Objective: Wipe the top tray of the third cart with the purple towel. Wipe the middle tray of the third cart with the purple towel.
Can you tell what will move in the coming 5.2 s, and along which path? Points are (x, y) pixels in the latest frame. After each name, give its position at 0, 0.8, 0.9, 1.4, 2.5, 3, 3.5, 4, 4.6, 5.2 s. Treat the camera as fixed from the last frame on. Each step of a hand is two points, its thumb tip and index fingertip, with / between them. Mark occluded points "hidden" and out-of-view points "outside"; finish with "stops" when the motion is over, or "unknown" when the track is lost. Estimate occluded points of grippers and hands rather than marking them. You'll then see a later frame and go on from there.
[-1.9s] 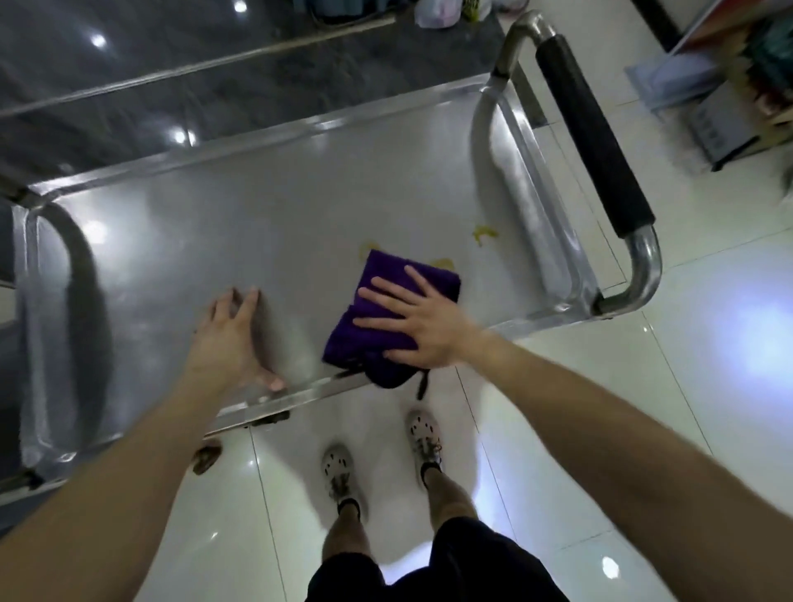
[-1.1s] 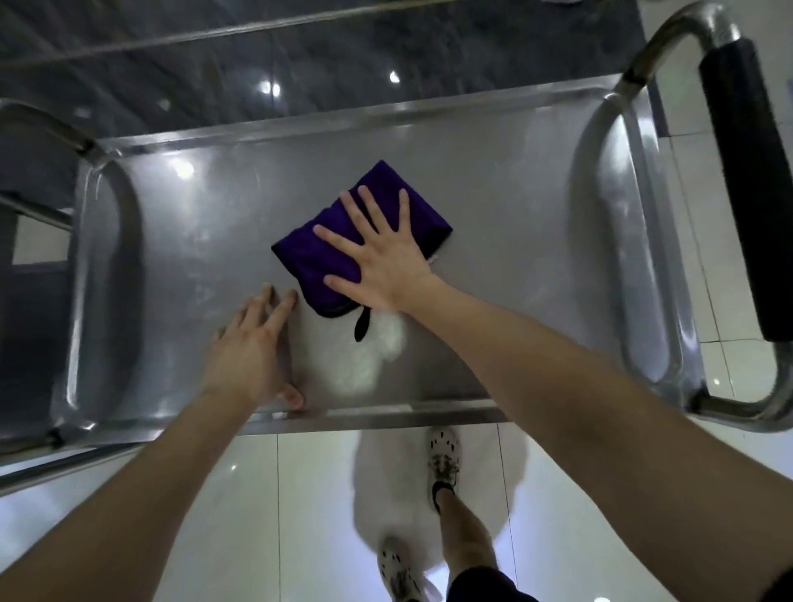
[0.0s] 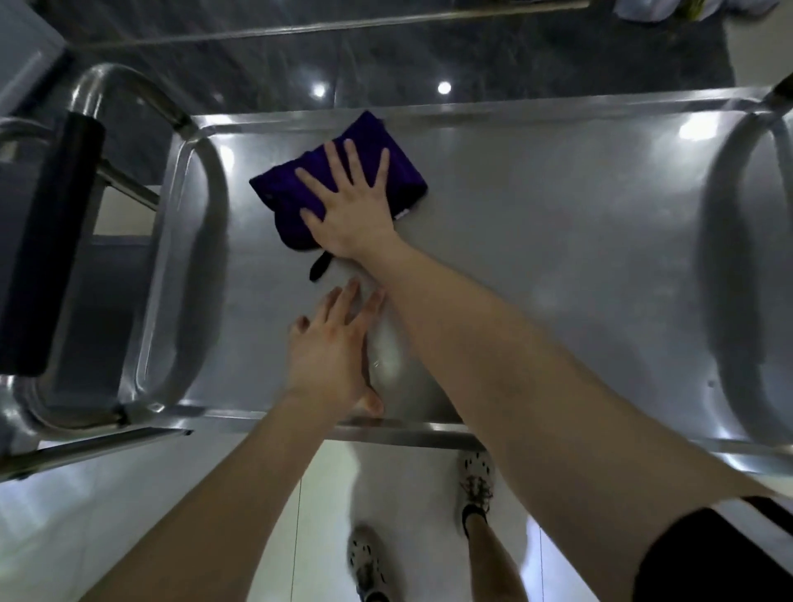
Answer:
purple towel: (338, 181) (458, 251) (432, 263) (636, 301) (460, 402) (462, 326) (343, 414) (336, 416) (245, 601) (272, 559)
left hand: (391, 411)/(379, 277) (387, 421)/(381, 283) (388, 420)/(377, 283) (387, 427)/(383, 289) (377, 426)/(356, 316) (273, 446)/(263, 332) (271, 450)/(260, 337) (294, 437)/(273, 428) (193, 598)/(197, 571) (229, 520)/(202, 502)
right hand: (306, 212)/(308, 173) (418, 279)/(426, 231) (395, 299)/(395, 252) (578, 306)/(610, 261) (424, 438)/(425, 388) (413, 321)/(444, 281) (303, 450)/(312, 395) (346, 369)/(369, 375) (318, 557)/(319, 555) (336, 544)/(336, 541)

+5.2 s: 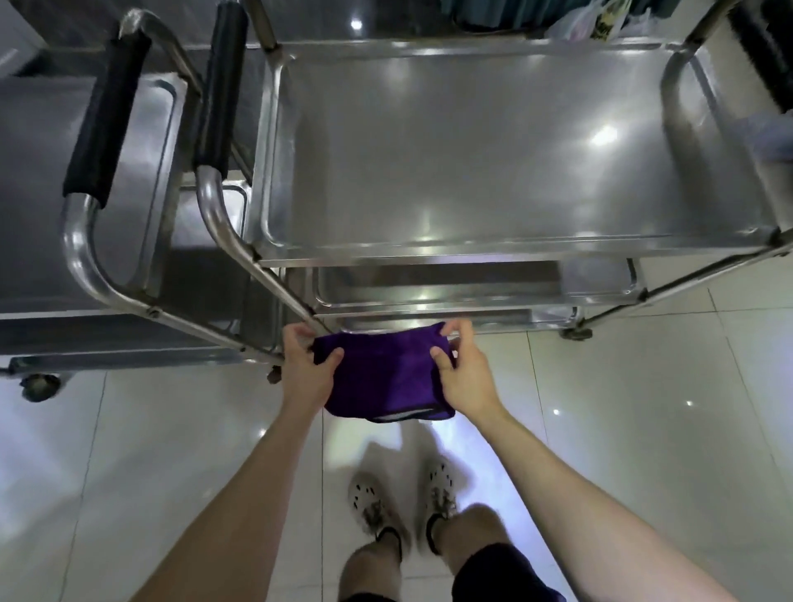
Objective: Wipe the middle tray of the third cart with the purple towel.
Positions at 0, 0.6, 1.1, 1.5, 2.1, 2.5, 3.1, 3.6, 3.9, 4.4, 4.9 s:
purple towel: (385, 372) (390, 297) (396, 293) (397, 303) (349, 264) (388, 278) (421, 250) (353, 278) (444, 275) (453, 247) (365, 282)
left hand: (339, 354)/(316, 338) (356, 284)/(346, 276) (295, 270)/(291, 277) (289, 287)/(296, 299) (290, 280)/(296, 300) (289, 282)/(297, 293) (291, 283)/(290, 296) stops
right hand: (439, 351)/(444, 339) (405, 291)/(417, 275) (376, 299)/(382, 272) (375, 316)/(383, 281) (320, 277)/(332, 243) (367, 288)/(370, 262) (387, 256)/(412, 224) (337, 291)/(334, 267) (428, 280)/(427, 258) (420, 249)/(443, 222) (351, 294)/(343, 272)

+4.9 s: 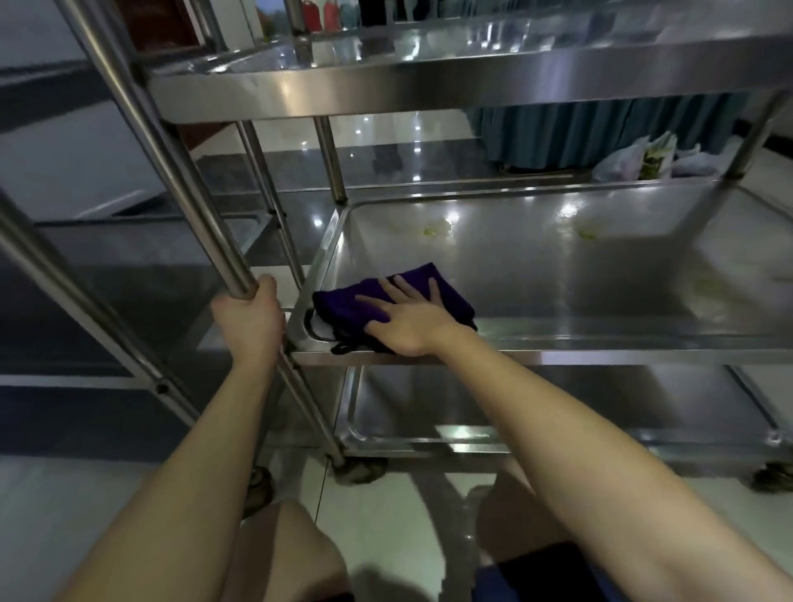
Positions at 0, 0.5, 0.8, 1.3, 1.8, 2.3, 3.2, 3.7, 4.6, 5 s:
purple towel: (394, 307) (566, 310) (567, 315) (624, 314) (655, 315) (749, 273) (627, 285) outside outside (658, 316)
left hand: (268, 282)/(262, 301) (400, 319)/(381, 320) (494, 306)/(479, 290) (484, 321)/(473, 303) (551, 307)/(535, 301) (565, 308)/(551, 299) (568, 307)/(553, 290) (569, 308)/(558, 292) (569, 311)/(555, 297) (521, 290)/(519, 277)
right hand: (368, 320)/(361, 292) (525, 316)/(527, 284) (540, 316)/(538, 286) (577, 309)/(597, 281) (629, 321)/(621, 293) (697, 261)/(721, 243) (600, 294)/(589, 267) (768, 268)/(792, 252) (737, 288)/(759, 268) (624, 324)/(614, 294)

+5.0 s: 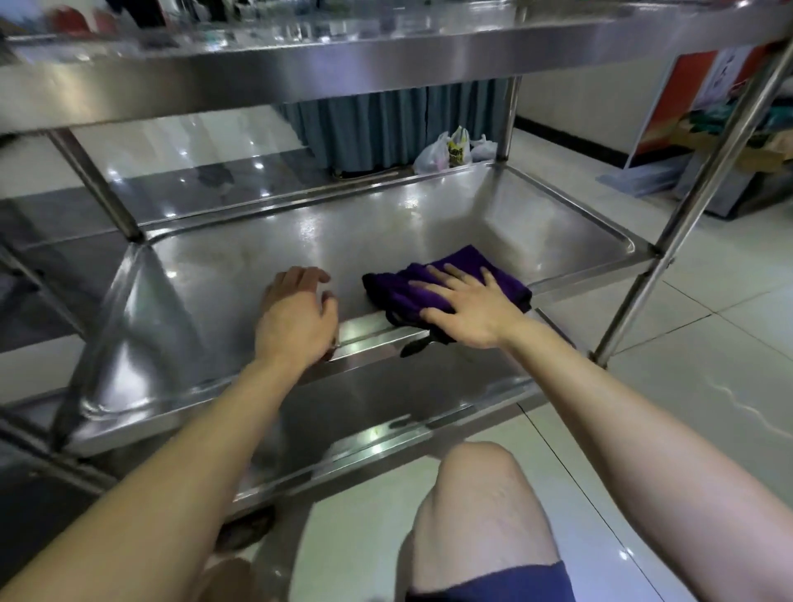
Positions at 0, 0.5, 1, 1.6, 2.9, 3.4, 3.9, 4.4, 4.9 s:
purple towel: (447, 290) (411, 267) (415, 272) (445, 266) (176, 357) (332, 334) (397, 320) (544, 286) outside
left hand: (325, 298)/(323, 286) (218, 330)/(211, 314) (207, 326)/(203, 312) (208, 322)/(204, 315) outside (3, 382)/outside (321, 314)/(308, 321) (381, 314)/(359, 326) (743, 297)/(644, 323)
right hand: (422, 306)/(412, 280) (366, 270)/(395, 243) (380, 273)/(394, 250) (414, 265)/(424, 245) (132, 389)/(126, 356) (333, 365)/(303, 332) (400, 355)/(366, 313) (547, 315)/(519, 282) outside

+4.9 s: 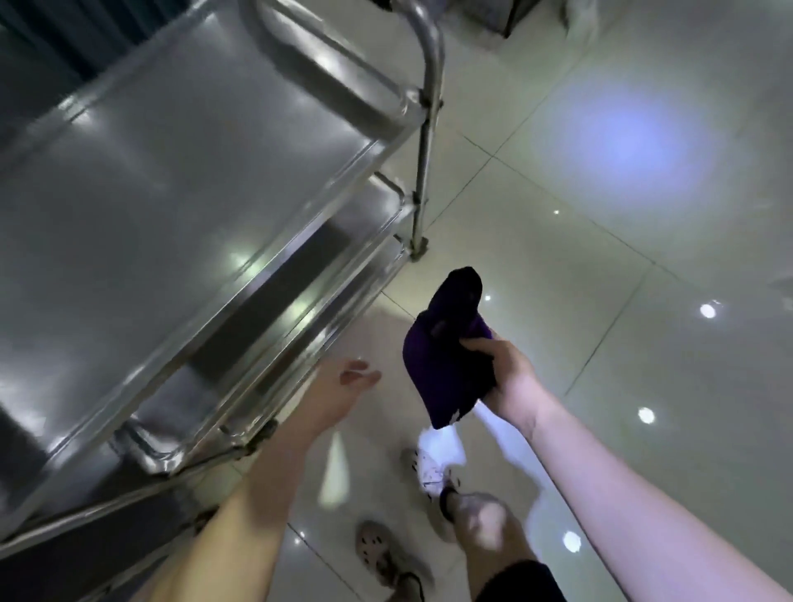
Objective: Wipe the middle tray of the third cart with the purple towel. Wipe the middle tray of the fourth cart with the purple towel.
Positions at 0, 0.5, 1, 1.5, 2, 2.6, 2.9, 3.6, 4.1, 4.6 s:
purple towel: (446, 348) (612, 139) (550, 13) outside outside outside outside (137, 34) (182, 97) (244, 154)
left hand: (381, 377)/(369, 371) (604, 117)/(570, 108) (553, 1)/outside outside outside outside outside (163, 31)/(180, 29) (218, 94)/(215, 86) (261, 108)/(263, 100)
right hand: (461, 348)/(450, 323) (650, 186)/(630, 184) outside outside outside outside outside (100, 59)/(109, 72) (155, 123)/(162, 120) (231, 146)/(241, 164)

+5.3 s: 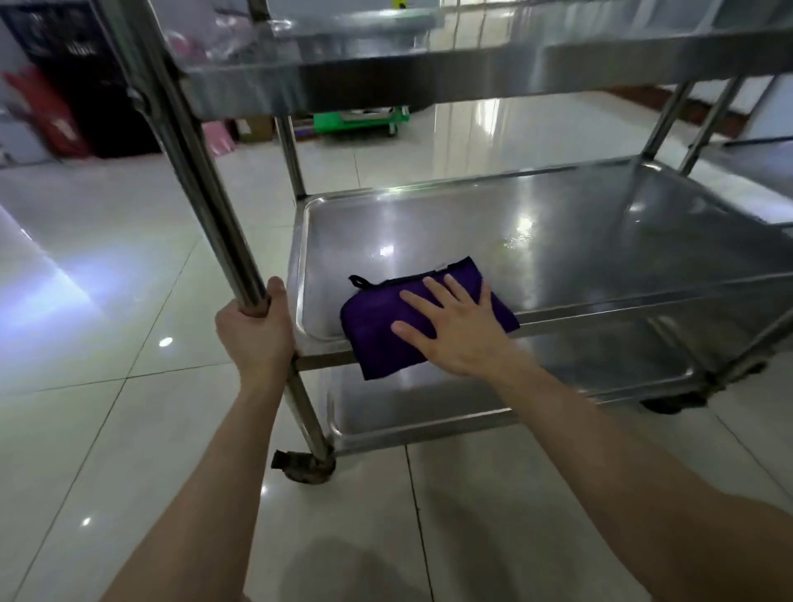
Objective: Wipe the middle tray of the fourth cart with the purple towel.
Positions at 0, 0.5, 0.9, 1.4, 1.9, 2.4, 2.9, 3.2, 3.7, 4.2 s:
purple towel: (425, 317) (392, 308) (499, 252) (334, 273) (346, 265) (323, 256) (475, 291) (484, 290) (507, 247) (438, 260)
left hand: (274, 280)/(274, 321) (243, 282)/(235, 324) (242, 284)/(236, 323) (245, 280)/(240, 318) (246, 286)/(240, 323) (245, 284)/(241, 323) (255, 286)/(207, 311) (420, 265)/(411, 267) (405, 281)/(397, 288) (393, 286)/(391, 285)
right hand: (396, 321)/(404, 288) (358, 315)/(373, 280) (464, 251)/(485, 233) (296, 281)/(314, 255) (303, 276)/(327, 247) (284, 268)/(303, 241) (436, 304)/(447, 270) (443, 305)/(455, 268) (474, 257)/(487, 232) (415, 276)/(406, 250)

